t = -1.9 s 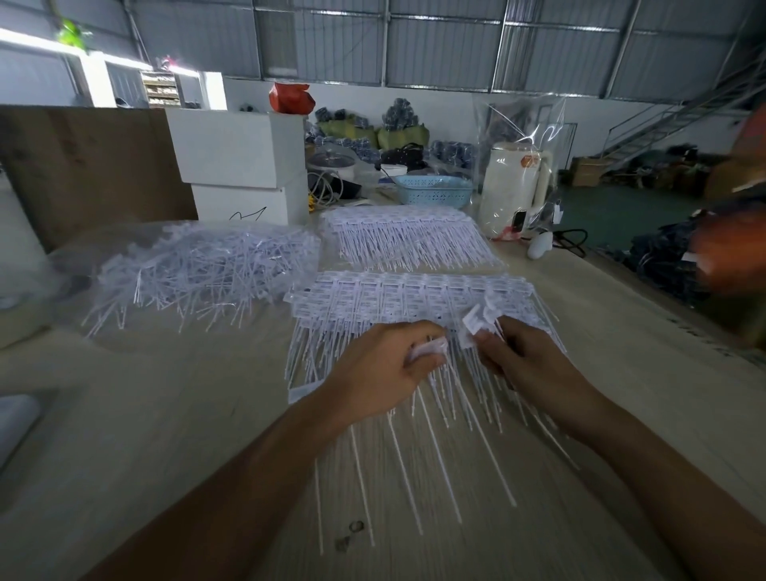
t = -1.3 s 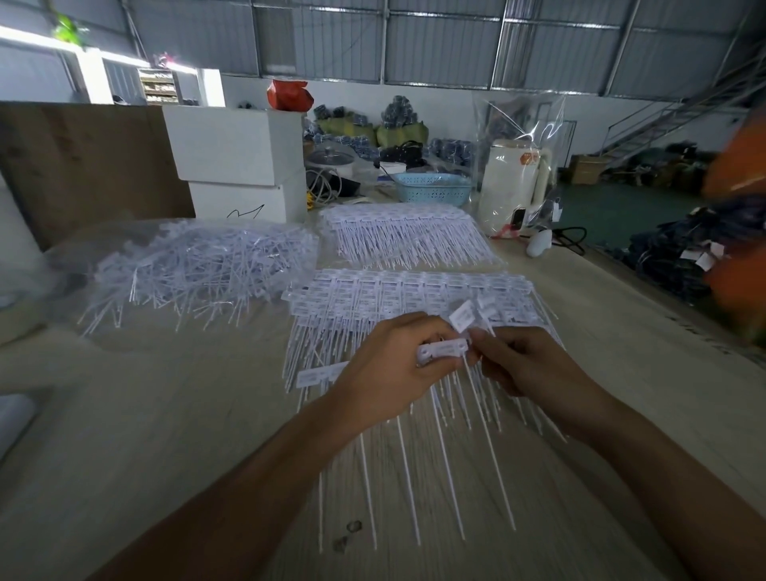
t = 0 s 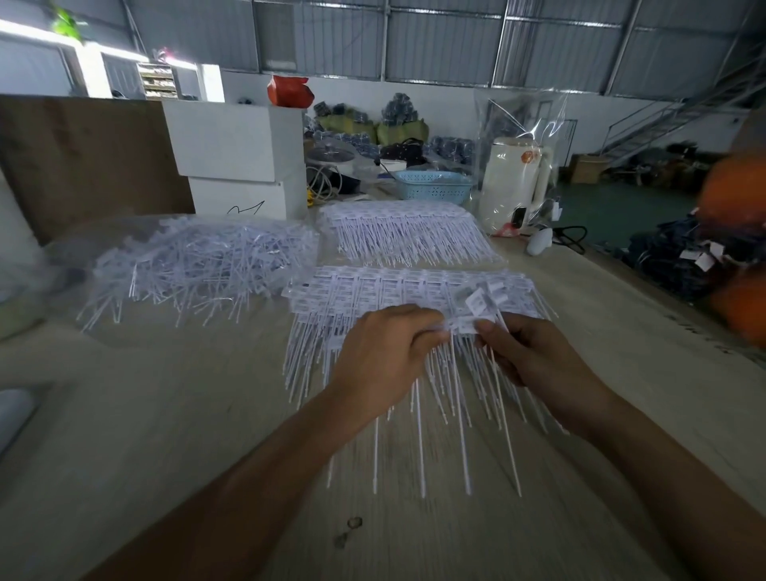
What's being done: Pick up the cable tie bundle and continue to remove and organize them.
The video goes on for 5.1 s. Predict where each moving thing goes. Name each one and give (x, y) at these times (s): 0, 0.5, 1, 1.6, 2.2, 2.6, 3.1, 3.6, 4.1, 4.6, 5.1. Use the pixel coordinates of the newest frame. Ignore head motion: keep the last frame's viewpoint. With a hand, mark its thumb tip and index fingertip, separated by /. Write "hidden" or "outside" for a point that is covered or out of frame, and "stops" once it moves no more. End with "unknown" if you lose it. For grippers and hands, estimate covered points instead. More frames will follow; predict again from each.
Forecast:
strip of joined white cable ties: (420, 395) (412, 388) (431, 365) (438, 361) (449, 361) (422, 392) (441, 367) (453, 368) (446, 369) (415, 386) (435, 344)
bundle of loose white cable ties: (491, 309) (497, 312) (505, 300) (483, 319) (497, 311) (496, 315) (483, 319) (493, 314) (495, 313) (492, 314) (493, 320)
left hand: (447, 328)/(439, 330) (443, 326)/(444, 340) (459, 368)/(455, 353) (471, 355)/(452, 336) (443, 335)/(449, 314) (434, 331)/(440, 353) (456, 359)/(454, 335) (453, 345)/(461, 321) (444, 341)/(447, 336) (443, 344)/(448, 354) (448, 348)/(442, 329)
right hand: (479, 320)/(487, 352) (479, 321)/(503, 347) (493, 308)/(499, 336) (463, 332)/(480, 359) (479, 321)/(509, 350) (472, 327)/(497, 352) (468, 334)/(469, 348) (471, 323)/(464, 344) (474, 328)/(477, 337) (469, 333)/(477, 340) (481, 343)/(480, 337)

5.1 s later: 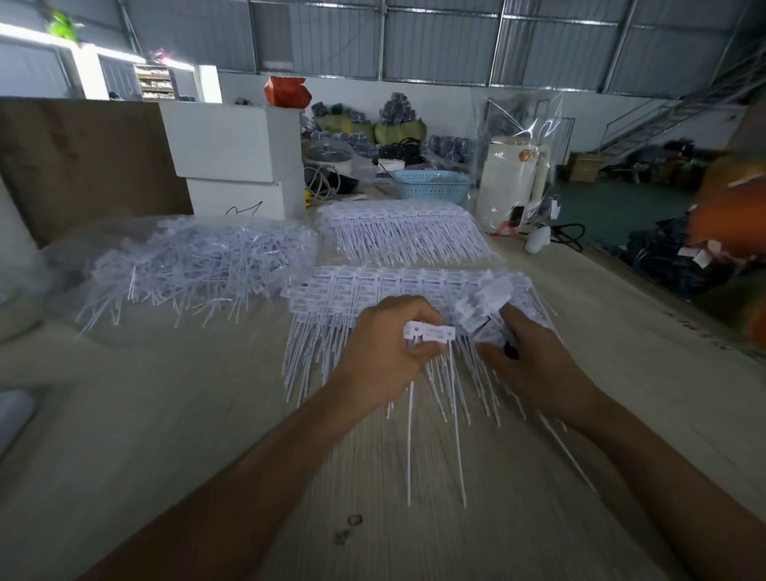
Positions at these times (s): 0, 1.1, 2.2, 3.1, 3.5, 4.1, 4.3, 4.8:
strip of joined white cable ties: (433, 341) (449, 347) (457, 329) hidden hidden hidden hidden hidden
bundle of loose white cable ties: (491, 317) (497, 329) (499, 329) (490, 358) (439, 341) (443, 359) (455, 349) (434, 359)
left hand: (446, 345)/(440, 326) (431, 317)/(437, 320) (438, 324)/(453, 334) (457, 341)/(466, 317) (467, 325)/(457, 295) (461, 306)/(456, 314) (453, 301)/(450, 320) (439, 338)/(449, 332)
right hand: (479, 340)/(478, 334) (466, 329)/(475, 339) (470, 324)/(461, 309) (456, 325)/(455, 342) (403, 402)/(400, 350) (401, 398)/(433, 315) (414, 385)/(455, 293) (401, 393)/(421, 294)

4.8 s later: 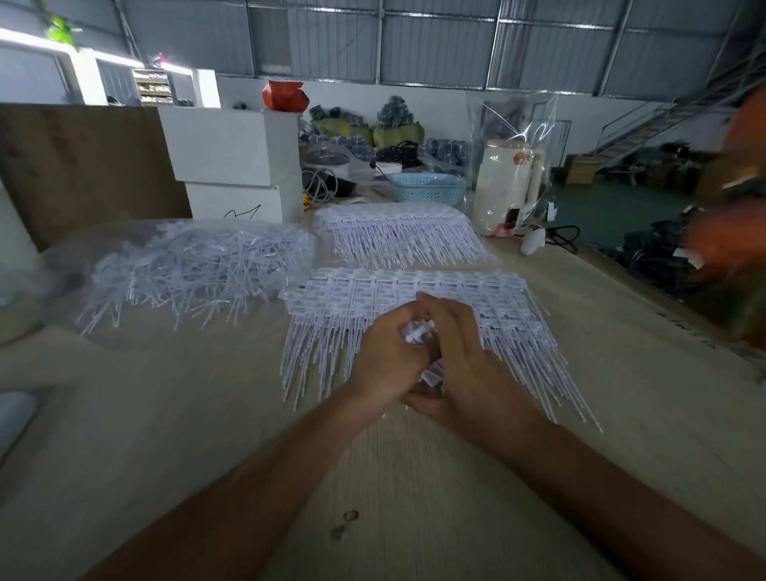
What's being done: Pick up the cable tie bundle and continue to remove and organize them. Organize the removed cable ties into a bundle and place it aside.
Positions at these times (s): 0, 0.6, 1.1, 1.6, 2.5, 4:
bundle of loose white cable ties: (429, 359) (404, 341) (412, 343) (405, 334) (296, 320) (165, 276)
clear plastic bag of cable ties: (191, 267) (191, 267) (191, 267) (191, 267) (191, 267) (201, 245)
left hand: (434, 338)/(444, 333) (388, 300)/(372, 315) (408, 311)/(398, 321) (394, 300)/(378, 313) (161, 325)/(173, 258) (137, 198)/(159, 185)
right hand: (397, 393)/(415, 296) (444, 368)/(462, 375) (436, 344)/(461, 356) (429, 353)/(434, 360) (341, 337)/(340, 361) (141, 270)/(165, 250)

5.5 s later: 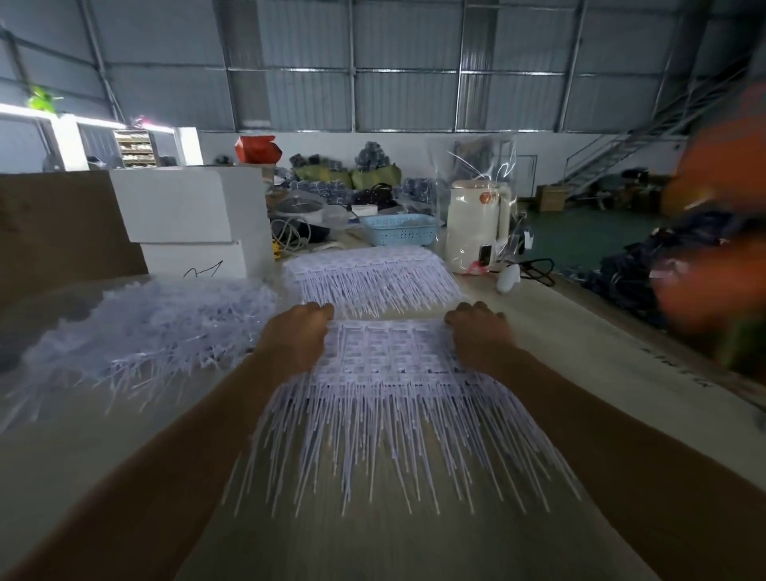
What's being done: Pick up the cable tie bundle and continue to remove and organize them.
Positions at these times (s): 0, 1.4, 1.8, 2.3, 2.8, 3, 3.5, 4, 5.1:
strip of joined white cable ties: (389, 329) (294, 422) (272, 426) (261, 439) (263, 447) (260, 447) (261, 454) (275, 436) (260, 458)
bundle of loose white cable ties: hidden hidden hidden hidden hidden hidden (473, 400) (481, 461) (456, 407)
left hand: (317, 327)/(326, 319) (368, 404)/(381, 393) (377, 413)/(387, 380) (378, 412)/(376, 400) (378, 404)/(382, 420) (386, 409)/(389, 405) (406, 429)/(404, 406) (371, 430)/(383, 389) (378, 418)/(387, 396)
right hand: (465, 339)/(451, 320) (437, 411)/(433, 411) (410, 403)/(409, 412) (406, 399)/(398, 410) (411, 398)/(400, 408) (415, 393)/(400, 388) (448, 382)/(429, 397) (412, 393)/(420, 421) (406, 399)/(405, 361)

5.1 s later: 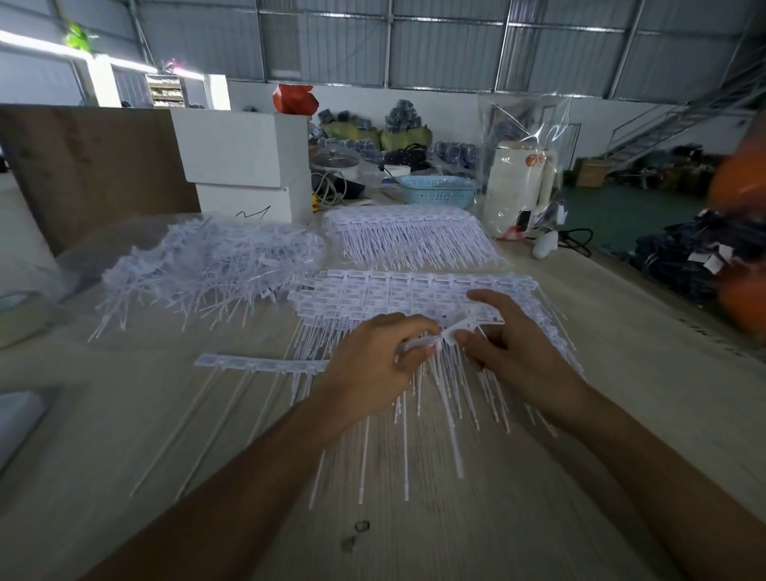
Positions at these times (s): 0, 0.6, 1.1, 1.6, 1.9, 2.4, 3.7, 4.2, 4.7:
strip of joined white cable ties: (326, 369) (330, 362) (340, 356) (336, 352) (333, 355) (335, 355) (365, 356) (362, 358) (375, 349)
bundle of loose white cable ties: (503, 341) (510, 316) (475, 324) (483, 330) (483, 326) (481, 322) (479, 319) (473, 323) (483, 318)
left hand: (430, 346)/(439, 328) (441, 358)/(445, 343) (437, 352)/(440, 328) (424, 336)/(432, 326) (426, 335)/(432, 326) (421, 335)/(437, 322) (426, 347)/(433, 333) (426, 349)/(428, 344) (430, 340)/(438, 322)
right hand: (457, 332)/(458, 299) (492, 302)/(500, 325) (450, 327)/(463, 360) (451, 328)/(479, 348) (449, 328)/(486, 349) (455, 323)/(486, 354) (447, 321)/(449, 354) (443, 343)/(482, 363) (453, 329)/(463, 357)

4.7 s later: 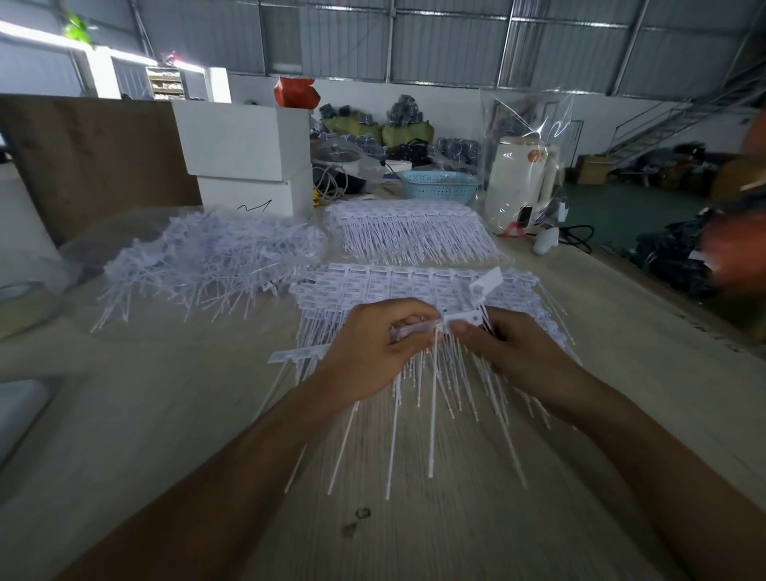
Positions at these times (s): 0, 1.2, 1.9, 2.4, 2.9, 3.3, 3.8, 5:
strip of joined white cable ties: (377, 341) (385, 340) (379, 392) (368, 386) (380, 355) (396, 340) (378, 389) (399, 347)
bundle of loose white cable ties: (485, 311) (488, 309) (480, 309) (473, 310) (481, 309) (475, 310) (464, 319) (473, 314)
left hand: (432, 333)/(440, 315) (427, 340)/(438, 308) (425, 330)/(433, 327) (412, 310)/(429, 309) (446, 349)/(433, 313) (426, 350)/(432, 320) (424, 343)/(435, 359) (428, 346)/(421, 313)
right hand: (455, 322)/(464, 350) (457, 313)/(460, 346) (453, 319)/(454, 347) (456, 313)/(465, 357) (462, 311)/(455, 339) (452, 316)/(466, 348) (440, 336)/(451, 352) (460, 319)/(456, 350)

